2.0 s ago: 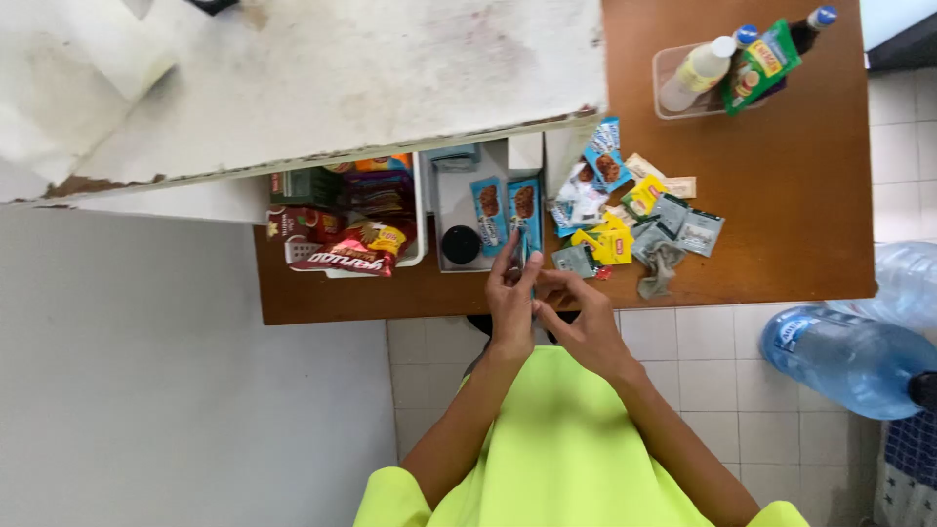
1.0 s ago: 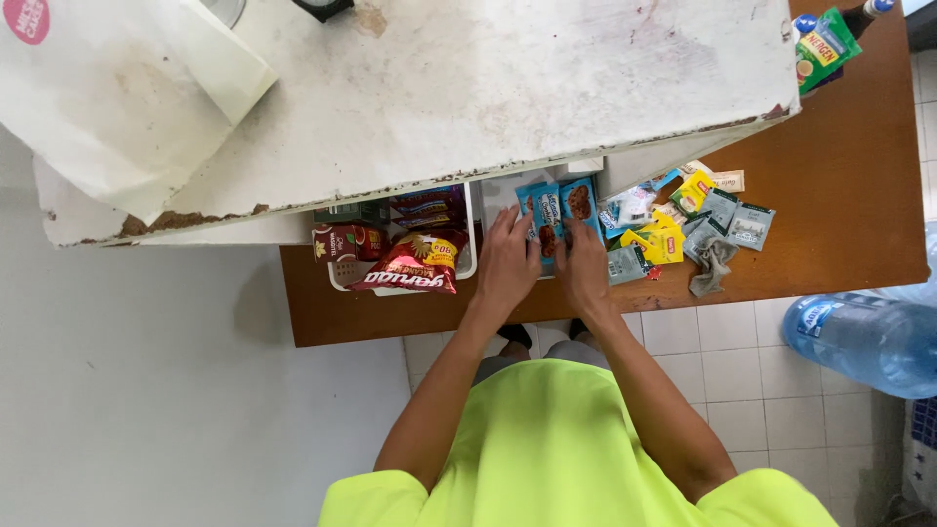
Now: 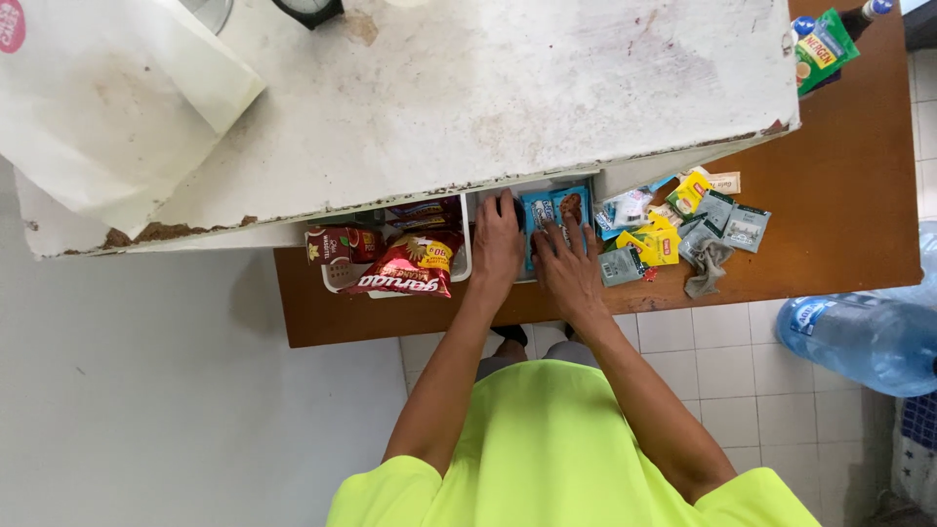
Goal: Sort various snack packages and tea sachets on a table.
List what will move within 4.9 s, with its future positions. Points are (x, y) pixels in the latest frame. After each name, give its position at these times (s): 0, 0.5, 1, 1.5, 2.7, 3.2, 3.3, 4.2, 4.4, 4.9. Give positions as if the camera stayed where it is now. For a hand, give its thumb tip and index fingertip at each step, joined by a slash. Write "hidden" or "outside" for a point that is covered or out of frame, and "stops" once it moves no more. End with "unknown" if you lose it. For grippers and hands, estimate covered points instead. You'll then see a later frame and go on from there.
blue cookie packet: (655, 162) (655, 162) (655, 162) (655, 162) (655, 162) (679, 136) (684, 159) (640, 265) (636, 275) (591, 303)
crumpled grey cloth: (704, 269) (704, 269) (704, 269) (704, 269) (704, 269) (704, 269) (704, 269) (706, 262) (696, 279) (607, 314)
left hand: (516, 234)/(506, 193) (530, 230)/(524, 198) (536, 276)/(528, 232) (543, 273)/(534, 234) (664, 243)/(664, 219) (660, 226)/(648, 207) (663, 222)/(639, 204) (634, 272)/(635, 253) (627, 281)/(632, 253) (579, 276)/(593, 272)
right hand: (539, 259)/(539, 234) (551, 257)/(558, 225) (559, 251)/(555, 223) (558, 264)/(554, 229) (648, 170)/(669, 145) (678, 165)/(685, 167) (685, 188)/(694, 190) (697, 273)/(704, 259) (701, 284)/(711, 268) (601, 323)/(607, 301)

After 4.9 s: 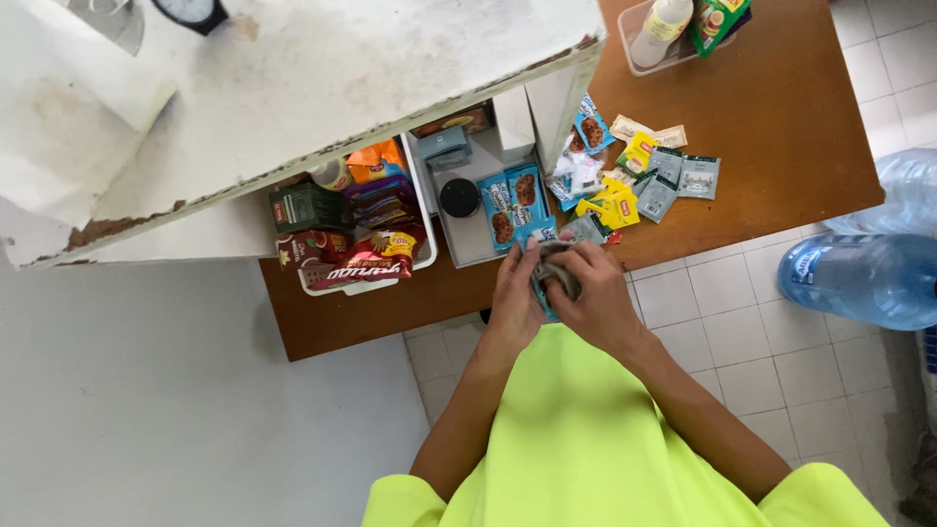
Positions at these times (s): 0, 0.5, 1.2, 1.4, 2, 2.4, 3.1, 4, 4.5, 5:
blue cookie packet: (540, 263) (537, 292) (516, 260) (538, 263) (538, 265) (554, 240) (561, 215) (593, 201) (532, 220) (502, 201)
crumpled grey cloth: (556, 271) (538, 238) (535, 272) (542, 216) (553, 237) (569, 248) (574, 257) (665, 215) stops
left hand: (529, 242)/(543, 236) (514, 249)/(533, 244) (491, 233)/(517, 225) (514, 232)/(531, 229) (527, 226)/(536, 217) (534, 222)/(559, 219) (538, 201)/(564, 195) (596, 197)/(590, 179) (524, 225)/(505, 202) (504, 233)/(487, 213)
right hand: (553, 281)/(555, 259) (532, 254)/(534, 235) (543, 306)/(533, 291) (542, 242)/(538, 219) (545, 259)/(548, 235) (556, 266)/(549, 246) (572, 262)/(566, 243) (610, 229)/(612, 206) (548, 221)/(550, 217) (518, 206)/(521, 192)

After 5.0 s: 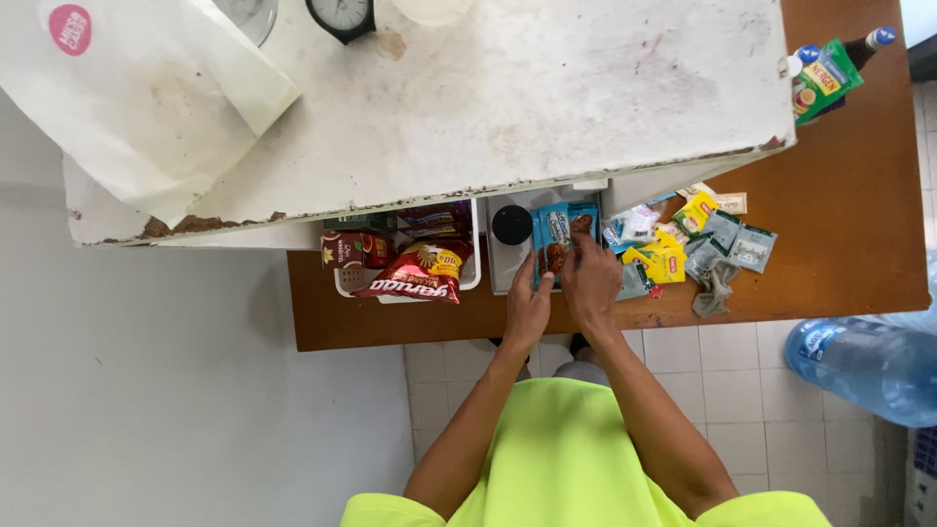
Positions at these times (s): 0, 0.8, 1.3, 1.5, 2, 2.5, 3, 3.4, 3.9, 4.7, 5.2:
blue cookie packet: (669, 174) (669, 174) (669, 174) (669, 174) (660, 156) (720, 178) (780, 269) (761, 286) (835, 300) (810, 279) (857, 115)
left hand: (548, 274)/(533, 248) (545, 277)/(531, 251) (641, 289)/(641, 270) (669, 273)/(668, 254) (670, 258)/(667, 241) (675, 246)/(653, 225) (717, 255)/(728, 258) (724, 278)/(723, 276) (786, 319)/(762, 295) (772, 283)/(785, 263) (814, 195)/(800, 163)
right hand: (569, 250)/(575, 237) (567, 264)/(570, 244) (677, 253)/(681, 244) (675, 210)/(680, 201) (648, 184)/(667, 172) (720, 200)/(726, 190) (779, 306)/(787, 301) (844, 340)/(867, 318) (807, 305)/(818, 290) (824, 291)/(863, 249) (884, 134)/(896, 128)

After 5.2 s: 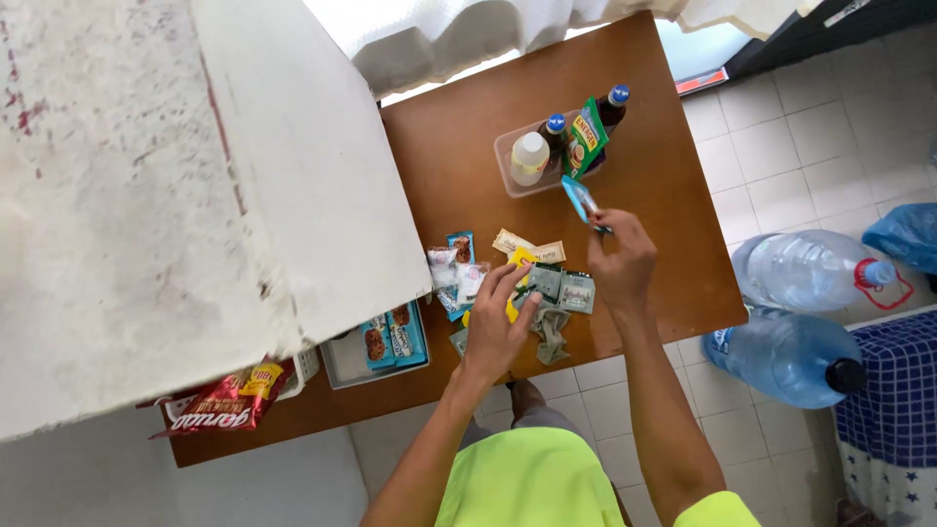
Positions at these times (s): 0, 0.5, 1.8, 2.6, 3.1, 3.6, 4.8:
blue cookie packet: (583, 202) (554, 179) (541, 176) stops
blue cookie packet: (461, 249) (461, 249) (459, 252) (496, 250) (488, 362) (480, 423) (477, 418)
left hand: (538, 297)/(526, 264) (530, 272)/(520, 251) (475, 313)/(461, 291) (452, 359)/(443, 332) (435, 399)/(437, 378) (413, 474)/(435, 412) (437, 441)/(453, 425)
right hand: (597, 224)/(601, 219) (560, 192)/(555, 187) (454, 262)/(471, 254) (494, 256)/(505, 263) (489, 388)/(496, 379) (462, 460)/(480, 461) (529, 447)/(535, 439)

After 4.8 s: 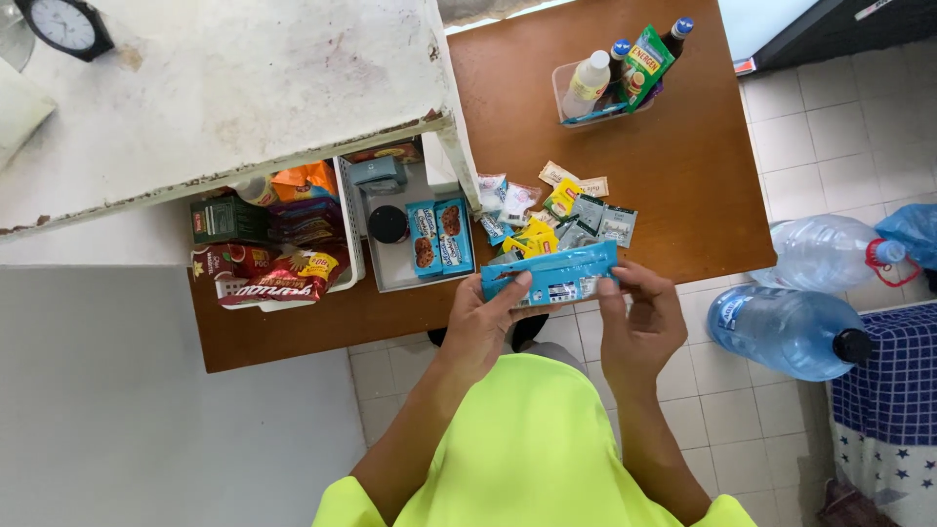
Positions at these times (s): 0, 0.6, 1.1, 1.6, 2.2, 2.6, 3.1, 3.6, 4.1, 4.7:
blue cookie packet: (550, 277) (583, 221) (643, 114) (606, 92) (602, 94) (600, 104) stops
left hand: (523, 275)/(535, 268) (577, 242)/(579, 211) (609, 172)/(599, 138) (598, 125)/(566, 92) (595, 128)/(566, 98) (592, 134)/(563, 105) (567, 189)/(547, 155) (538, 282)/(522, 248) (529, 290)/(511, 257) (517, 256)/(511, 244)
right hand: (607, 286)/(617, 275) (611, 238)/(614, 224) (672, 120)/(671, 108) (619, 89)/(616, 75) (623, 85)/(619, 65) (627, 91)/(619, 65) (606, 121)/(607, 95) (509, 239)/(506, 214) (494, 240)/(519, 214) (519, 224)/(526, 220)

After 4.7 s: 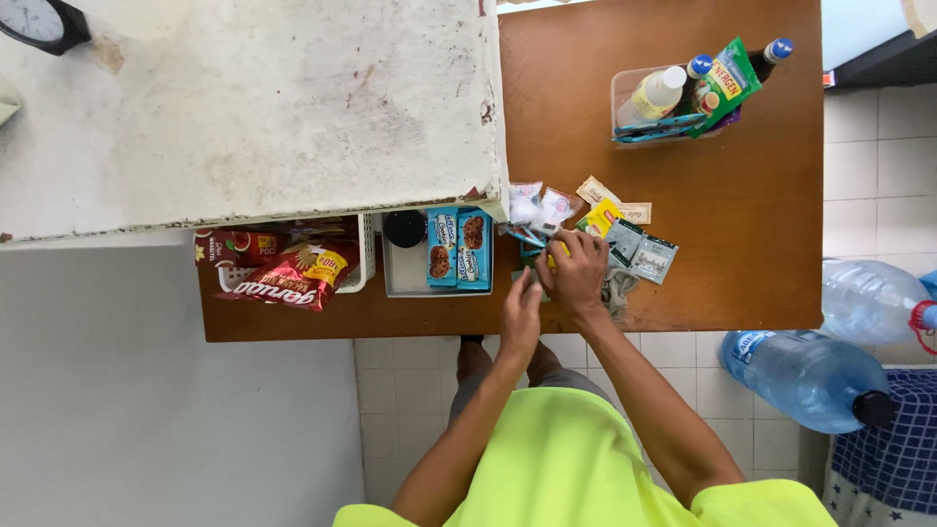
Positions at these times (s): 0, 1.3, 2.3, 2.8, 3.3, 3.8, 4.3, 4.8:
crumpled grey cloth: (616, 294) (616, 294) (616, 294) (610, 283) (583, 310) (440, 346) (405, 363) (469, 270)
blue cookie packet: (530, 243) (546, 299) (555, 295) (508, 303) (488, 324) (436, 321) (393, 326) (422, 330)
left hand: (535, 285)/(530, 268) (532, 308)/(538, 289) (543, 308)/(548, 284) (511, 299)/(512, 279) (484, 316)/(489, 288) (408, 320)/(445, 312) (350, 316)/(386, 302) (381, 314)/(403, 306)
right hand: (543, 253)/(551, 250) (557, 332)/(562, 328) (571, 330)/(576, 320) (589, 310)/(603, 281) (595, 317)/(599, 300) (421, 380)/(416, 351) (386, 410)/(367, 385) (440, 315)/(434, 290)

